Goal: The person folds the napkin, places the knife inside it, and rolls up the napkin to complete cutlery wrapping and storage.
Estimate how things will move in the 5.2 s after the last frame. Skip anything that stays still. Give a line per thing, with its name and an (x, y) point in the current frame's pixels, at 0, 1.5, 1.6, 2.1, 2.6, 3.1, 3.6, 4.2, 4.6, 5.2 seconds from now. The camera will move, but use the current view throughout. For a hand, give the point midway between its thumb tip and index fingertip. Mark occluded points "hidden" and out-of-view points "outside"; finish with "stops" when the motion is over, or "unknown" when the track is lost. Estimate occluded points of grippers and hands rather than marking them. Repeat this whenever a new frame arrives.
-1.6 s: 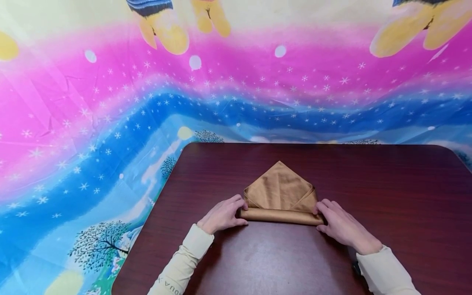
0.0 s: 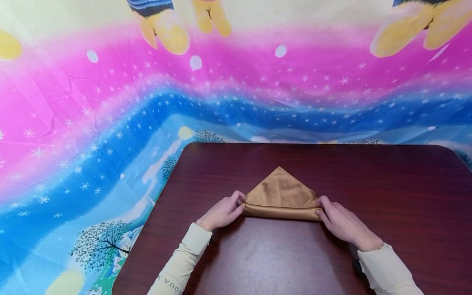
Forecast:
gold satin napkin: (281, 198) (281, 202) (281, 202) (281, 202) (281, 201) (281, 201) (280, 206) stops
left hand: (246, 204) (247, 210) (248, 211) (250, 218) (248, 213) (246, 205) (246, 203) (246, 208) (246, 208) (248, 212)
right hand: (319, 209) (316, 216) (316, 218) (319, 220) (318, 217) (318, 210) stops

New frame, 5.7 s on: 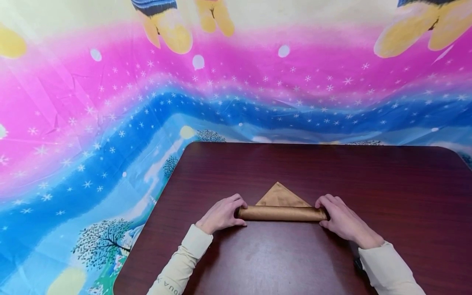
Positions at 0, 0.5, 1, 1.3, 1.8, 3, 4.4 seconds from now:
gold satin napkin: (280, 209) (281, 207) (283, 209) (283, 210) (284, 212) (284, 221) (284, 212)
left hand: (249, 217) (246, 210) (247, 206) (247, 205) (247, 205) (248, 225) (247, 210)
right hand: (321, 216) (321, 213) (322, 206) (321, 206) (322, 208) (322, 230) (320, 214)

